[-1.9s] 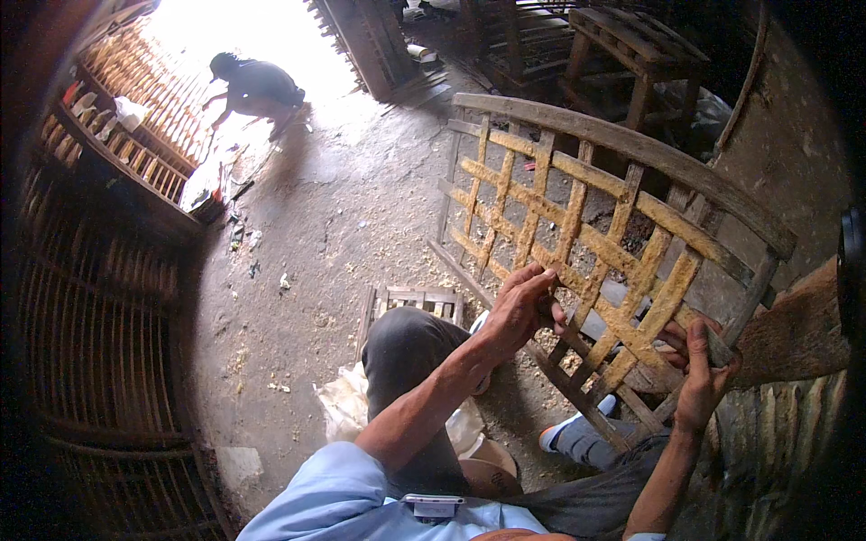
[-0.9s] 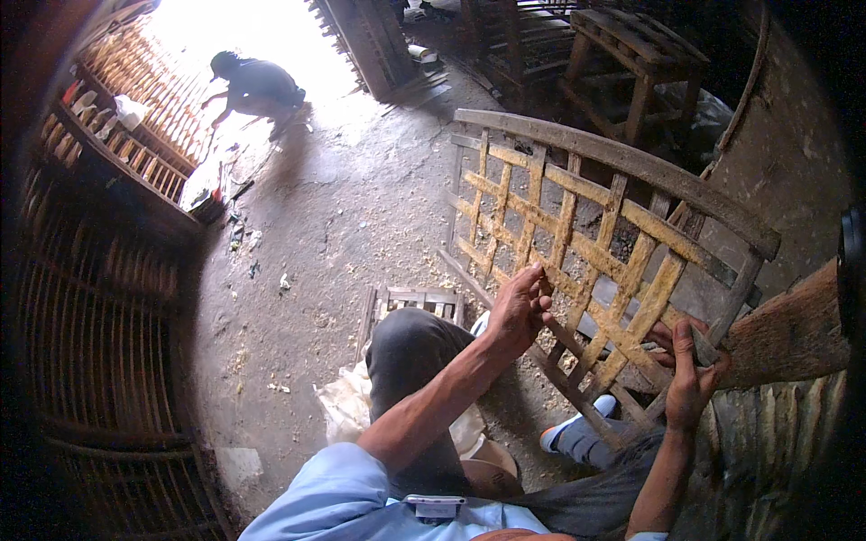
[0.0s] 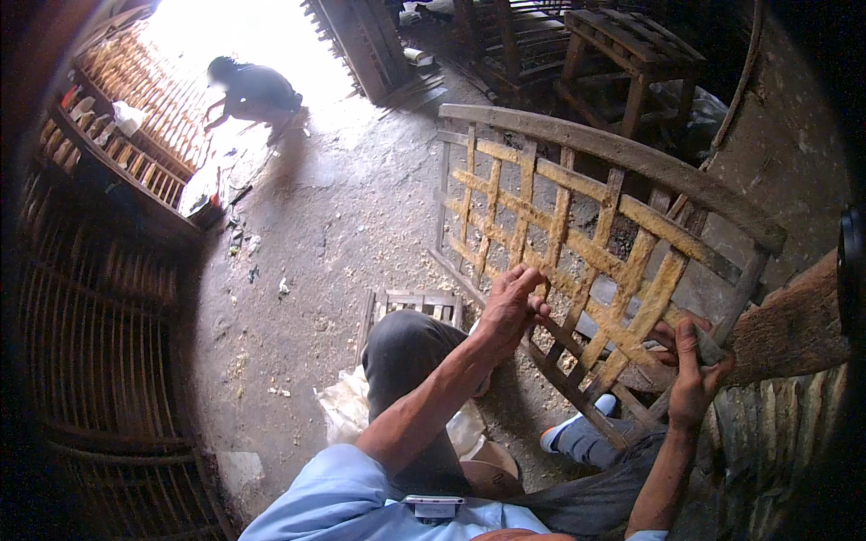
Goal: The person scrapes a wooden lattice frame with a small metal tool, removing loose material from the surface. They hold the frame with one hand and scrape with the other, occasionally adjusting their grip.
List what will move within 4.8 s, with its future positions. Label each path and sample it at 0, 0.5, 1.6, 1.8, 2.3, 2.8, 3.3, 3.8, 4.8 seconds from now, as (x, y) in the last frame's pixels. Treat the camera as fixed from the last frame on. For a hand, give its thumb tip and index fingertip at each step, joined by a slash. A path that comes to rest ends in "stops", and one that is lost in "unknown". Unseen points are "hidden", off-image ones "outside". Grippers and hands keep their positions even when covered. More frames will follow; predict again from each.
wooden lattice frame with yellow-coated slats: (582, 253) (565, 256) (584, 257) (579, 257) (577, 257) (601, 261) (600, 252) (587, 252) (589, 258)
left hand: (541, 274)/(541, 277) (528, 282)/(526, 289) (556, 285)/(555, 284) (549, 285)/(550, 284) (541, 285)/(534, 285) (559, 281)/(548, 283) (548, 270)/(551, 281) (538, 279)/(542, 287) (549, 282)/(546, 286)

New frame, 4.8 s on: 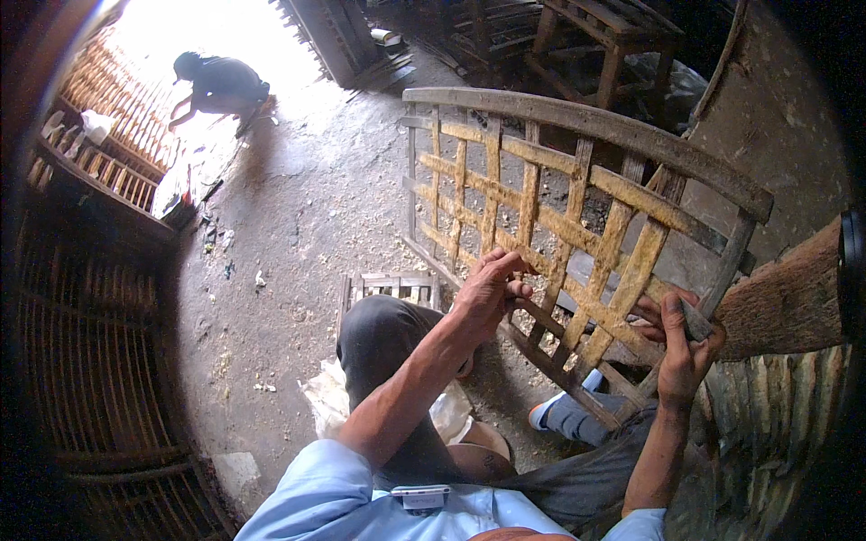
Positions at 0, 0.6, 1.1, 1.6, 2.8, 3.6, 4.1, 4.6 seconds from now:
wooden lattice frame with yellow-coated slats: (564, 233) (559, 230) (581, 228) (568, 230) (571, 232) (581, 226) stops
left hand: (523, 259)/(521, 264) (525, 266)/(524, 274) (530, 255)/(542, 270) (520, 263)/(526, 266) (523, 258)/(531, 267) (525, 258)/(532, 252) (515, 268)/(527, 248) (529, 260)/(533, 259)
right hand: (671, 295)/(664, 288) (675, 296)/(667, 290) (694, 296)/(692, 287) (681, 297)/(678, 290) (685, 292)/(682, 285) (696, 292)/(703, 286) (700, 290)/(697, 284) (694, 290)/(691, 283)

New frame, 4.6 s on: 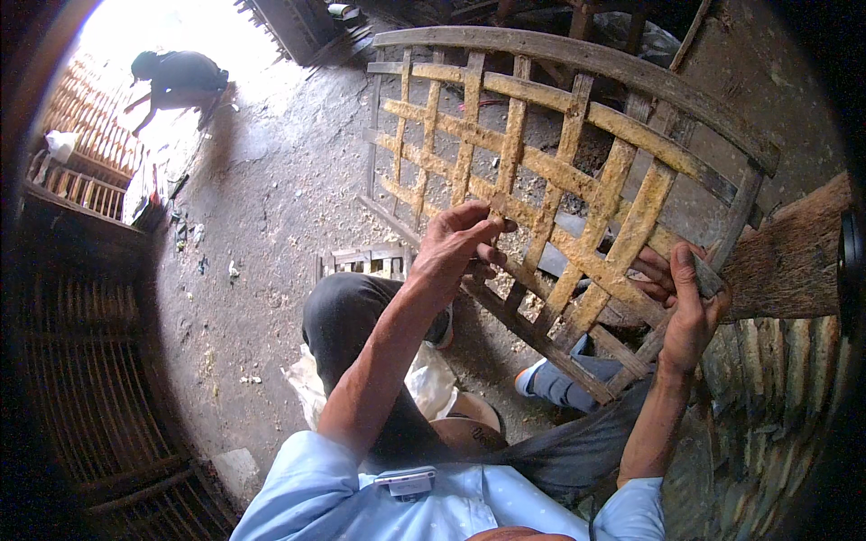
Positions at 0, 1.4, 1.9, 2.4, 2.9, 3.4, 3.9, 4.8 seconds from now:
wooden lattice frame with yellow-coated slats: (551, 181) (537, 189) (535, 189) (542, 185) (543, 186) (507, 177) (467, 148) (572, 163)
left hand: (498, 220)/(504, 220) (508, 223)/(495, 232) (493, 222)/(496, 228) (488, 219)/(496, 235) (488, 206)/(500, 231) (458, 196)/(473, 215) (486, 207)/(499, 218) (455, 202)/(469, 192)
right hand: (683, 246)/(678, 239) (671, 250)/(669, 241) (671, 249)/(667, 241) (678, 249)/(674, 240) (672, 250)/(668, 241) (699, 266)/(668, 241) (536, 304)/(549, 242) (663, 241)/(665, 233)

